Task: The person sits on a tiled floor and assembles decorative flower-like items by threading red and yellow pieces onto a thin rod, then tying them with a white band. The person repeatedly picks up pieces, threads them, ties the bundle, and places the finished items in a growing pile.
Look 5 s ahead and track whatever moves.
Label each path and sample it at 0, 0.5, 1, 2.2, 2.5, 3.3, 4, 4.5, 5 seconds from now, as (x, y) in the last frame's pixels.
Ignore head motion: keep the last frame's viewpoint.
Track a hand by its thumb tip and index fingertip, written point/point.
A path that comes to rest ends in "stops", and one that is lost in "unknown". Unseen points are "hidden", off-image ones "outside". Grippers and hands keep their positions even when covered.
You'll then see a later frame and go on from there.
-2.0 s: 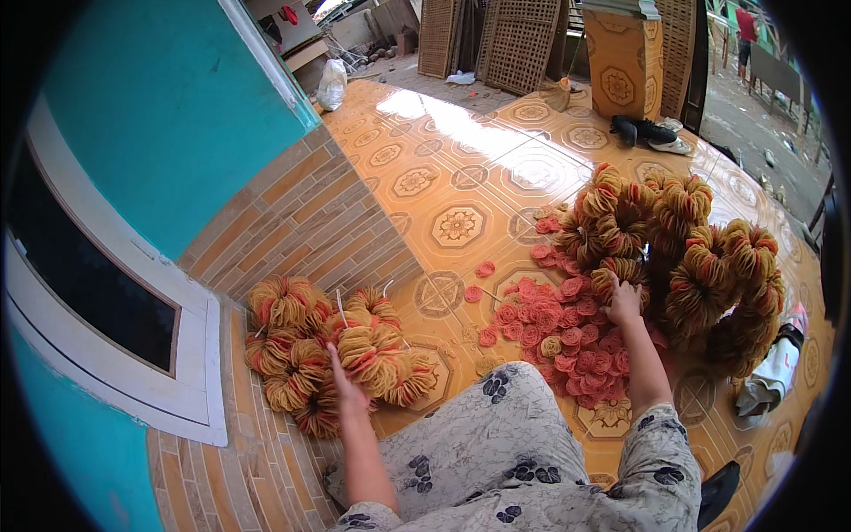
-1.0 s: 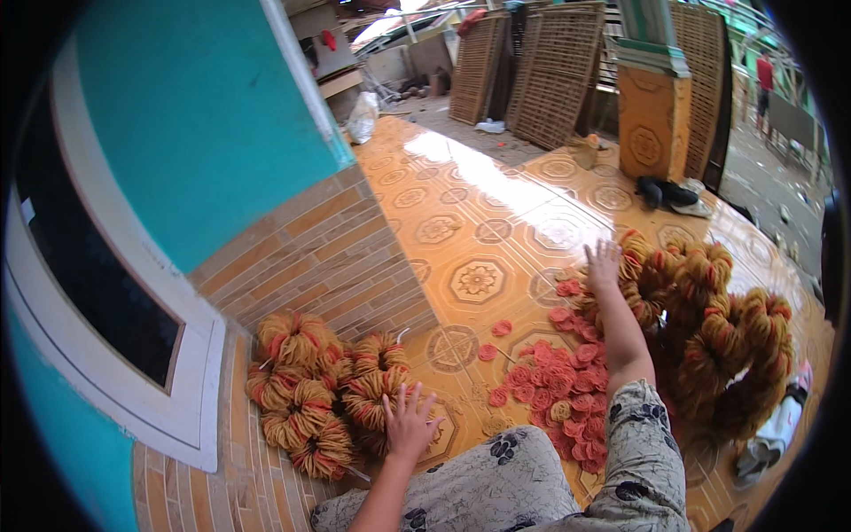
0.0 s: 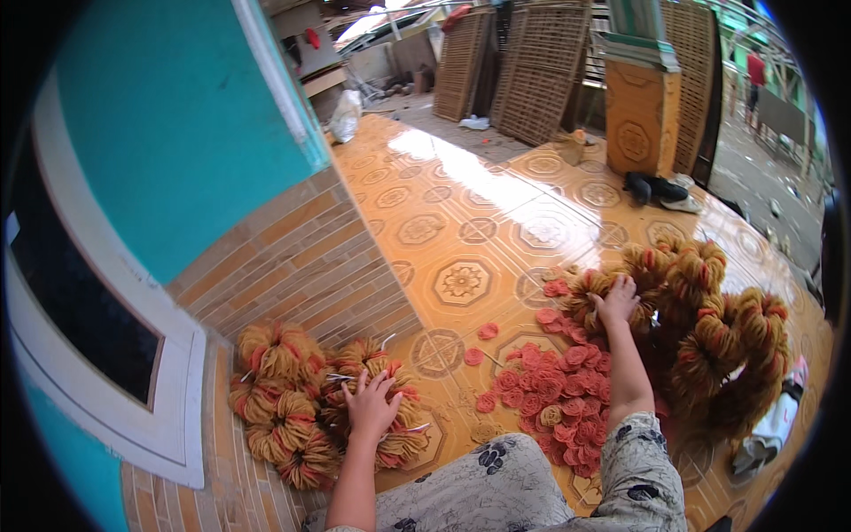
yellow and red cracker ring: (376, 394) (371, 390) (280, 355) (285, 349) (285, 349) (285, 349) hidden hidden hidden
yellow and red cracker ring: (614, 295) (638, 284) (440, 345) (356, 400) (356, 400) (356, 400) hidden hidden hidden
yellow and red cracker ring: hidden hidden hidden (725, 344) (558, 417) (207, 398) (226, 374) stops
yellow and red cracker ring: hidden hidden hidden hidden (719, 323) (413, 325) (349, 399) stops
yellow and red cracker ring: hidden hidden hidden hidden hidden (709, 364) (709, 364) (729, 339) (389, 362)
left hand: (403, 395)/(394, 378) (385, 394)/(364, 382) (253, 381)/(230, 379) (564, 411)/(582, 404) (536, 405)/(564, 402) (181, 406)/(195, 385) (320, 405)/(309, 384) (601, 358)/(618, 362) (344, 350)/(390, 340)
right hand: (594, 295)/(618, 273) (636, 279)/(645, 270) (439, 350)/(440, 321) (710, 359)/(730, 326) (698, 349)/(718, 308) (415, 360)/(431, 321) (619, 352)/(639, 321) (722, 363)/(738, 331) (709, 355)/(729, 332)

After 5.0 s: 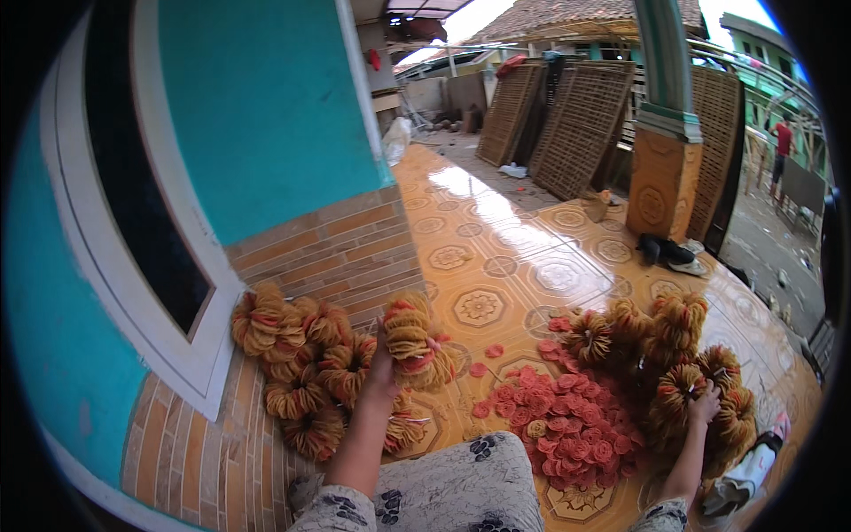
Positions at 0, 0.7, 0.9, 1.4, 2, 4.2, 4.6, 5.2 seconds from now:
yellow and red cracker ring: (416, 340) (266, 284) (259, 281) (258, 292) (251, 268) stops
yellow and red cracker ring: (683, 391) (472, 297) (353, 327) (344, 358) (344, 358) hidden hidden hidden
yellow and red cracker ring: hidden hidden hidden (734, 417) (720, 391) (311, 347) stops
yellow and red cracker ring: hidden hidden hidden (672, 416) (672, 416) (672, 416) (677, 389) (479, 333)
left hand: (384, 323)/(421, 323) (262, 276)/(245, 272) (264, 283)/(243, 265) (268, 328)/(253, 301) (546, 392)/(562, 398) (252, 474)/(241, 410) (462, 460)/(459, 443) (482, 422)/(477, 403)
right hand: (690, 399)/(711, 380) (499, 293)/(514, 264) (378, 328)/(399, 294) (532, 364)/(558, 340) (703, 400)/(725, 386) (556, 374)/(574, 358) (663, 404)/(681, 386) (509, 338)/(522, 327)

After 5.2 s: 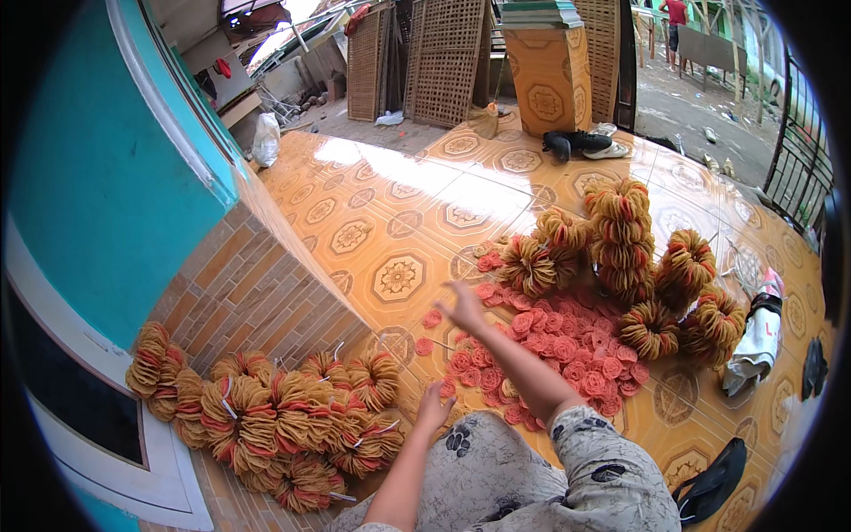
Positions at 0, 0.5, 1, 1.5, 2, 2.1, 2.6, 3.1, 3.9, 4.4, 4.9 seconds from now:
yellow and red cracker ring: (527, 265) (515, 260) (488, 291) (364, 358) hidden hidden hidden hidden hidden hidden hidden
yellow and red cracker ring: (562, 233) (562, 233) (562, 233) (555, 246) (462, 311) (440, 331) (359, 365) (346, 359) hidden hidden hidden
yellow and red cracker ring: hidden hidden (550, 248) (550, 248) (550, 248) (550, 248) (527, 255) (418, 324) (370, 372) stops
yellow and red cracker ring: hidden hidden hidden hidden (612, 244) (612, 244) (612, 244) (579, 240) (485, 323) (310, 342) (319, 339)
yellow and red cracker ring: hidden hidden hidden hidden hidden hidden hidden hidden (618, 269) (588, 265) (416, 307)
left hand: (455, 398)/(440, 380) (485, 322)/(471, 296) (484, 310)/(472, 275) (380, 376)/(366, 348) (459, 309)/(452, 274) (437, 319)/(433, 290) (391, 375)/(381, 350) (412, 330)/(398, 305) (468, 333)/(448, 296) (359, 356)/(333, 314) (402, 317)/(389, 283)
right hand: (439, 304)/(449, 285) (519, 270)/(532, 254) (499, 305)/(492, 269) (559, 253)/(569, 229) (488, 284)/(482, 265) (501, 262)/(512, 248) (519, 269)/(525, 257) (567, 255)/(571, 227) (530, 295)/(525, 291) (581, 291)/(587, 261) (573, 285)/(585, 264)

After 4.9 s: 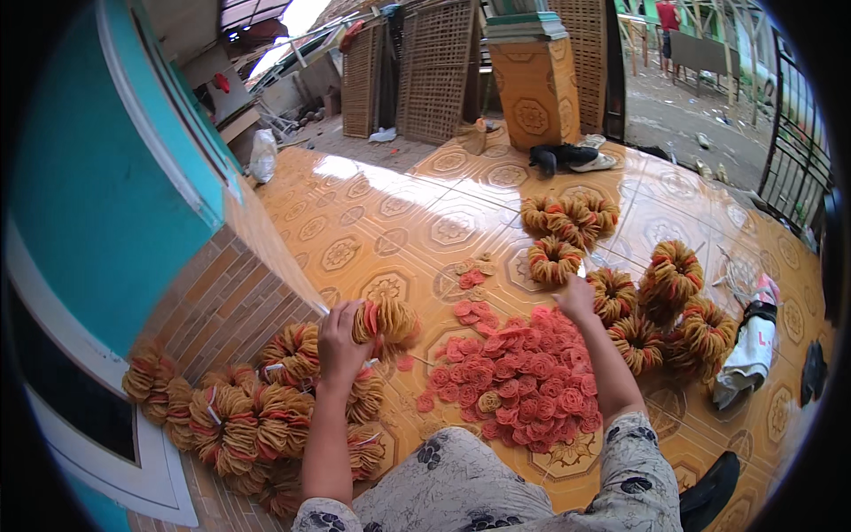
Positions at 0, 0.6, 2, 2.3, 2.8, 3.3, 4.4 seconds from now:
yellow and red cracker ring: (383, 326) (279, 345) stops
yellow and red cracker ring: (610, 295) (583, 294) hidden hidden hidden hidden hidden
yellow and red cracker ring: (634, 344) (634, 344) (446, 358) (209, 342) (203, 363) hidden hidden
yellow and red cracker ring: (703, 332) (703, 332) (703, 332) (698, 331) (530, 385) (184, 356) (201, 361)
yellow and red cracker ring: hidden hidden hidden hidden (687, 373) (687, 341) (362, 367)
left hand: (374, 335)/(360, 303) (390, 361)/(361, 316) (417, 367)/(397, 322) (233, 351)/(203, 313) (515, 392)/(502, 340) (202, 355)/(178, 321) (336, 372)/(320, 344)
right hand: (553, 302)/(566, 280) (582, 300)/(586, 289) (585, 328)/(596, 299) (688, 332)/(706, 300) (586, 377)/(561, 341) (691, 347)/(715, 330) (405, 395)/(399, 368)

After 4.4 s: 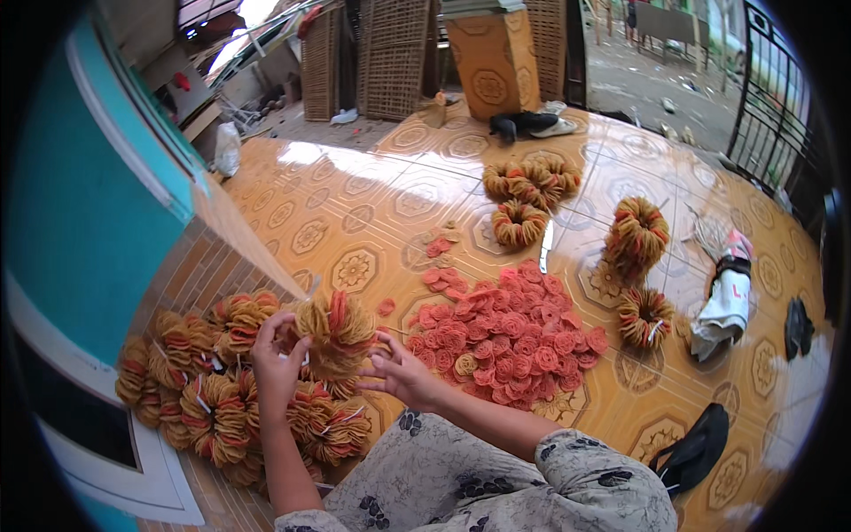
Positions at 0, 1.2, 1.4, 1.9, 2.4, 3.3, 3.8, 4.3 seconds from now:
yellow and red cracker ring: (332, 332) (147, 348) (149, 345) (149, 345) hidden hidden hidden hidden
yellow and red cracker ring: (645, 318) (622, 298) (525, 294) (218, 329) stops
yellow and red cracker ring: (519, 223) (519, 223) (519, 223) (519, 223) (519, 223) (442, 243) (360, 390) (364, 385)
left hand: (310, 343)/(293, 317) (188, 363)/(157, 332) (202, 371)/(168, 342) (256, 341)/(232, 313) (326, 301)/(303, 265) (459, 266)/(431, 259) (397, 410)/(367, 396) (542, 220)/(538, 198)
right hand: (378, 359)/(372, 335) (623, 310)/(633, 300) (545, 290)/(542, 282) (335, 356)/(321, 315) (634, 299)/(650, 294) (644, 305)/(659, 298) (642, 302)/(657, 295) (638, 309)/(655, 301)

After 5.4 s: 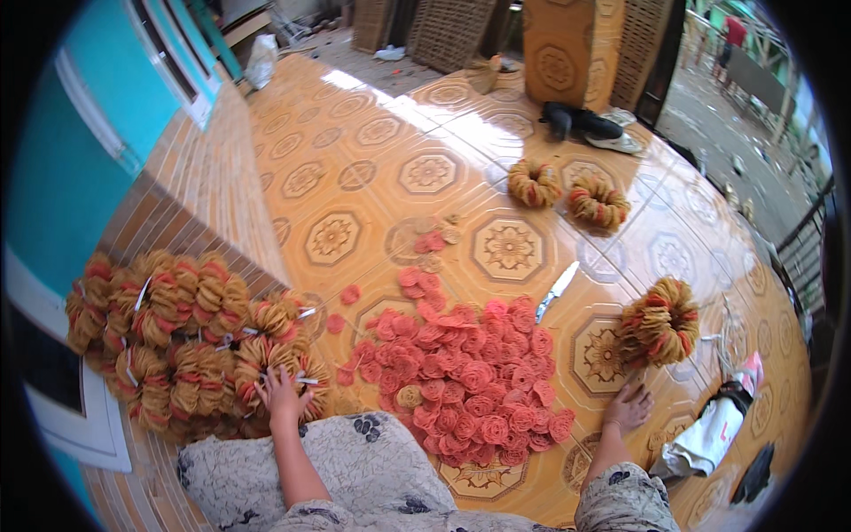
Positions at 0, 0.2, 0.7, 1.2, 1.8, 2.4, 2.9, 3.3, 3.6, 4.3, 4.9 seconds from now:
yellow and red cracker ring: (533, 184) (533, 184) (531, 184) (518, 238) (438, 288) (364, 361) stops
yellow and red cracker ring: (598, 203) (598, 203) (598, 203) (598, 203) (598, 203) (598, 203) (596, 201) (577, 246) (521, 319) (241, 493) (234, 474)
yellow and red cracker ring: (664, 321) (664, 321) (664, 321) (664, 321) (664, 321) (664, 321) (664, 321) (664, 321) (664, 321) (676, 282) (424, 351)
left hand: (309, 393)/(275, 361) (330, 353)/(298, 327) (548, 213)/(537, 177) (523, 274)/(523, 235) (417, 292)/(408, 278) (304, 355)/(278, 328) (598, 236)/(599, 205) (572, 270)/(566, 245) (502, 318)/(496, 303) (213, 496)/(234, 472) (205, 478)/(223, 448)
right hand: (628, 387)/(646, 387) (625, 390)/(645, 389) (619, 396)/(640, 395) (622, 397)/(642, 394) (630, 385)/(648, 383) (623, 390)/(641, 390) (616, 396)/(636, 395) (611, 397)/(632, 395) (618, 390)/(638, 388) (673, 276)/(690, 263) (455, 321)/(445, 306)

